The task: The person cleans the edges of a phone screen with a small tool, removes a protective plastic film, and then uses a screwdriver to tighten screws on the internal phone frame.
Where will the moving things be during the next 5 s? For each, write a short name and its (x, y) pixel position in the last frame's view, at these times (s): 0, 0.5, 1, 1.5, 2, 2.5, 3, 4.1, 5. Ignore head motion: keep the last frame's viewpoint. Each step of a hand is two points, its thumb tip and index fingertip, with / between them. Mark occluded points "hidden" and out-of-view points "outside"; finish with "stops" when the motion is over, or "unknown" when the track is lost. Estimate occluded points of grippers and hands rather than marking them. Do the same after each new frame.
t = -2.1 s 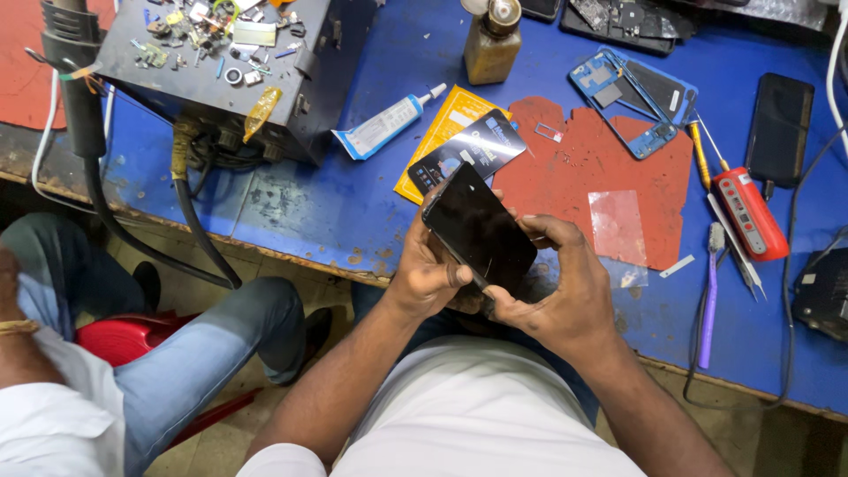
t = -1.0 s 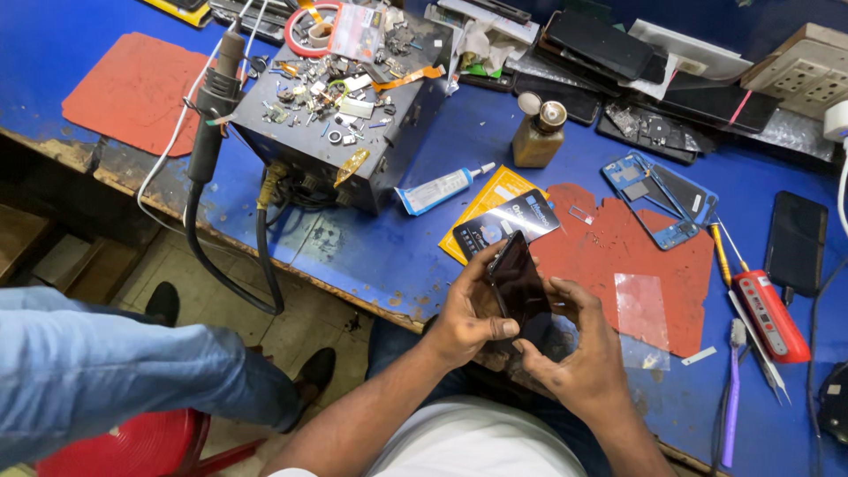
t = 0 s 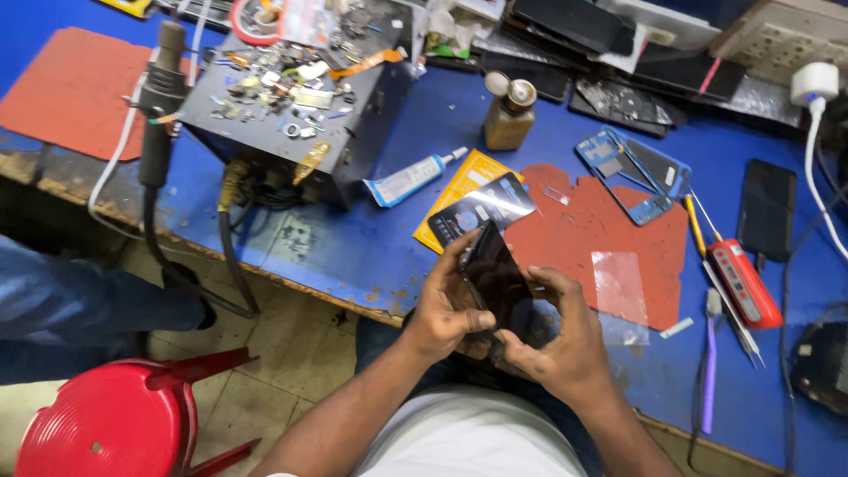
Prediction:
black phone display panel: (496, 276) (492, 281) (488, 283) (490, 284) (491, 284) (516, 274) hidden (473, 286) (430, 266)
phone body with silver inner frame: (488, 281) (485, 286) (482, 288) (483, 290) (482, 291) (505, 275) (507, 272) (467, 292) (430, 266)
clear plastic film: (619, 297) (619, 297) (619, 297) (619, 297) (619, 297) (619, 297) (619, 297) (619, 297) (571, 179)
left hand: (489, 323)/(481, 231) (483, 322)/(474, 233) (482, 324)/(472, 235) (481, 325)/(475, 236) (487, 325)/(471, 235) (529, 315)/(478, 225) (532, 317)/(471, 224) (466, 324)/(465, 240) (387, 260)/(452, 235)
right hand: (502, 336)/(536, 270) (496, 332)/(537, 273) (492, 336)/(534, 279) (494, 337)/(537, 282) (495, 339)/(539, 280) (526, 328)/(533, 262) (527, 326)/(530, 260) (480, 352)/(526, 277) (648, 298)/(652, 286)

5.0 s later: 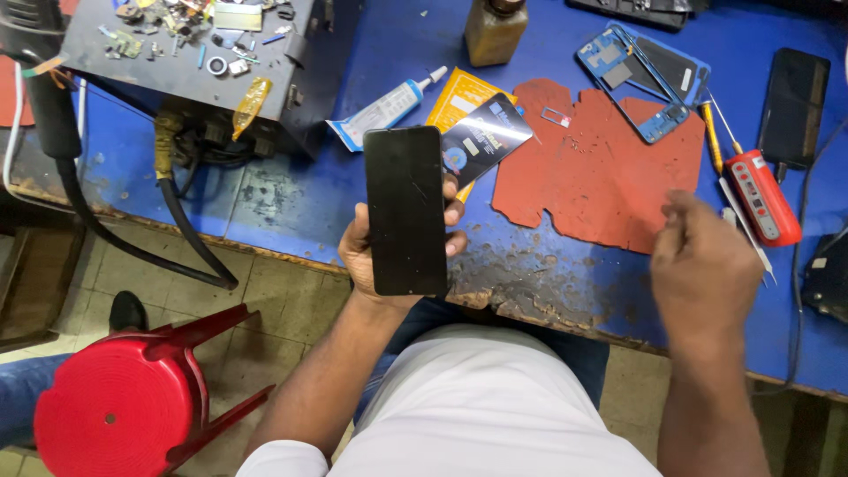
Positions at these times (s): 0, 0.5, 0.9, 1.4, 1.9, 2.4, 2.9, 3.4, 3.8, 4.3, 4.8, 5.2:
black phone display panel: (405, 211) (415, 218) (410, 221) (414, 217) (419, 220) (426, 235) (426, 236) (441, 242) (449, 247) (453, 250) (441, 243) (435, 239)
phone body with silver inner frame: (405, 211) (415, 218) (410, 221) (414, 217) (419, 220) (426, 235) (426, 236) (441, 242) (449, 247) (453, 250) (441, 243) (435, 239)
clear plastic film: (570, 79) outside outside (544, 30) (506, 163) (498, 174) (511, 173) (498, 186) (508, 194) (513, 206) (536, 201) (544, 189)
left hand: (352, 211)/(429, 169) (363, 218)/(431, 172) (364, 223)/(427, 170) (361, 217)/(428, 158) (365, 221)/(432, 185) (373, 236)/(433, 200) (372, 238)/(437, 202) (396, 254)/(449, 192) (409, 264)/(446, 184) (418, 264)/(449, 190) (392, 249)/(449, 196) (385, 242)/(447, 199)
right hand: (661, 216)/(666, 203) outside outside (554, 1)/outside (505, 164)/(522, 165) (495, 171)/(513, 171) (504, 170)/(521, 171) (494, 184)/(506, 181) (485, 194)/(484, 200) (492, 195)/(496, 203) (511, 192)/(516, 199) (520, 186)/(528, 194)

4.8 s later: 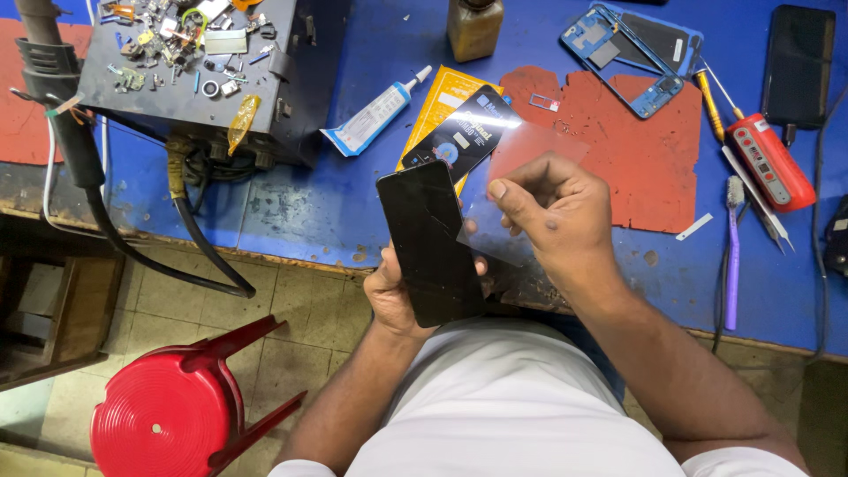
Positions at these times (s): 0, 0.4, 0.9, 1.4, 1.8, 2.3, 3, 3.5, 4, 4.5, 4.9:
black phone display panel: (429, 244) (425, 240) (446, 252) (454, 252) (460, 258) (465, 261) (466, 264) (459, 238) (461, 180) (451, 202) (447, 197)
phone body with silver inner frame: (429, 244) (425, 240) (446, 252) (454, 252) (460, 258) (465, 261) (466, 264) (459, 238) (452, 188) (443, 209) (438, 205)
clear plastic film: (519, 193) (524, 180) (519, 182) (519, 182) (530, 178) (538, 189) (536, 194) (590, 163) (571, 102) stops
left hand: (380, 254)/(436, 196) (375, 247)/(436, 199) (402, 271)/(437, 197) (408, 249)/(439, 204) (411, 249)/(459, 210) (416, 250)/(465, 215) (420, 253)/(468, 218) (415, 231)/(447, 187) (448, 211)/(428, 143) (418, 239)/(410, 143) (420, 241)/(406, 142)
right hand: (495, 187)/(503, 192) (503, 180)/(513, 187) (476, 200)/(483, 206) (490, 199)/(494, 207) (502, 193)/(505, 197) (504, 201)/(509, 207) (508, 202)/(512, 206) (584, 156)/(587, 131) (468, 248)/(496, 158) (465, 260)/(499, 173) (462, 262)/(498, 176)

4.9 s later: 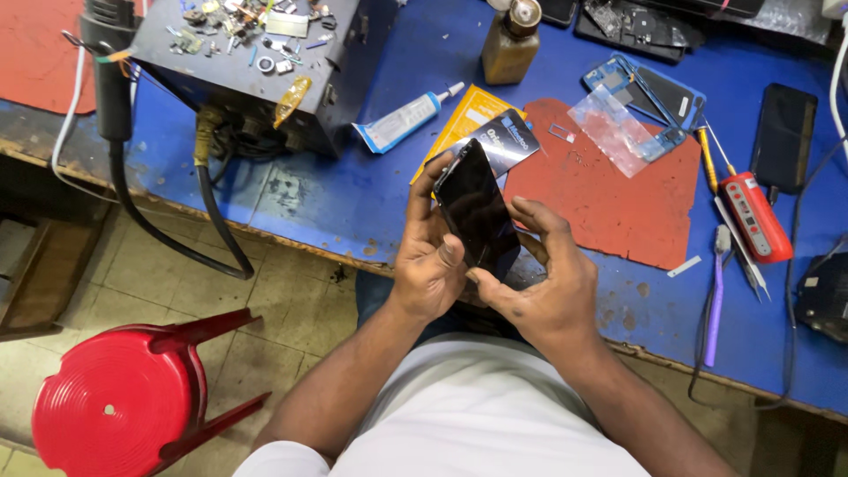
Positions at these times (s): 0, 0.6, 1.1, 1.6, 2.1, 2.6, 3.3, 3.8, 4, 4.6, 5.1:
black phone display panel: (476, 209) (478, 218) (481, 226) (487, 217) (502, 209) (503, 201) (511, 201) (521, 203) (527, 207) (542, 214) (558, 218)
phone body with silver inner frame: (466, 216) (467, 228) (470, 233) (476, 230) (480, 235) (478, 236) (480, 241) (479, 245) (479, 248) (473, 266) (474, 278)
left hand: (453, 244)/(445, 155) (451, 256)/(445, 166) (460, 269)/(447, 174) (479, 256)/(454, 167) (482, 225)/(453, 161) (473, 222)/(453, 166) (467, 218)/(451, 165) (452, 211)/(456, 166) (446, 211)/(457, 168) (432, 232)/(462, 180) (433, 240)/(470, 194)
right hand: (476, 273)/(523, 199) (482, 278)/(520, 203) (479, 287)/(517, 214) (504, 279)/(518, 217) (529, 257)/(526, 214) (537, 250)/(536, 211) (548, 239)/(548, 205) (542, 246)/(566, 195) (566, 232)/(573, 199) (582, 227)/(593, 212) (586, 233)/(604, 208)

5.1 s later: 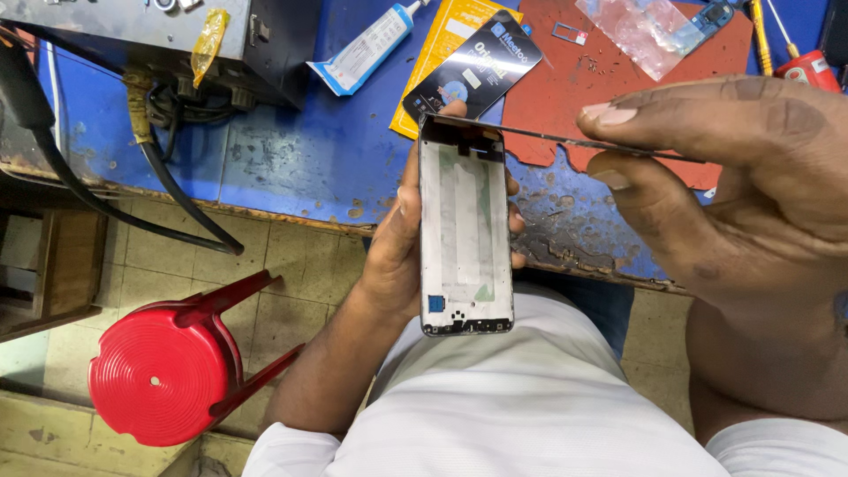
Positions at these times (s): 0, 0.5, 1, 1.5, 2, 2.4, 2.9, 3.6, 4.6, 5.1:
black phone display panel: (563, 140) (578, 107) (566, 67) (555, 71) (554, 75) (543, 75) (560, 57) (583, 84) (593, 110) (548, 238)
phone body with silver inner frame: (465, 228) (465, 244) (467, 256) (467, 265) (470, 265) (470, 260) (475, 263) (488, 270) (497, 280) (479, 262)
left hand: (400, 192)/(453, 118) (397, 205)/(469, 139) (395, 212)/(483, 150) (400, 218)/(486, 165) (401, 210)/(497, 176) (400, 205)/(506, 187) (411, 219)/(475, 158) (428, 247)/(465, 155) (448, 259)/(476, 163) (416, 203)/(458, 132)
right hand: (604, 156)/(631, 117) (623, 127)/(650, 82) (615, 72)/(652, 11) (604, 77)/(643, 20) (602, 69)/(611, 51) (587, 60)/(614, 5) (510, 175)/(514, 140) (514, 173)/(500, 163) (502, 182)/(497, 168) (521, 240)/(532, 190)

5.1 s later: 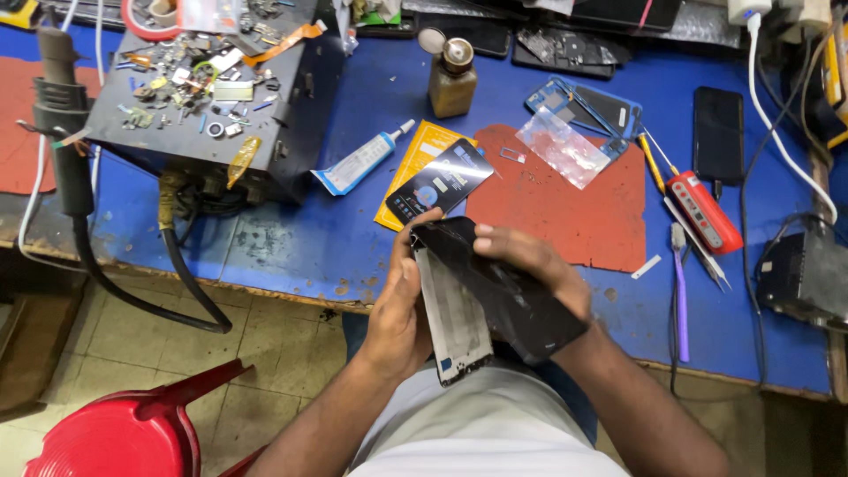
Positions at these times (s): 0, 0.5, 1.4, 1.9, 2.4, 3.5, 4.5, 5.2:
black phone display panel: (501, 288) (453, 298) (461, 283) (458, 282) (460, 283) (456, 286) (504, 274) (514, 219)
phone body with silver inner frame: (450, 307) (413, 314) (452, 284) (450, 283) (452, 284) (448, 287) (428, 297) (453, 342)
left hand: (404, 258)/(433, 213) (370, 261)/(416, 213) (418, 311)/(439, 234) (407, 317)/(438, 239) (402, 311)/(438, 236) (402, 313)/(427, 234) (430, 245)/(449, 222) (430, 249)/(490, 263)
right hand: (482, 292)/(487, 251) (492, 346)/(494, 349) (448, 341)/(493, 258) (451, 339)/(496, 260) (453, 336)/(495, 258) (452, 349)/(495, 265) (539, 317)/(546, 273) (532, 219)/(561, 171)

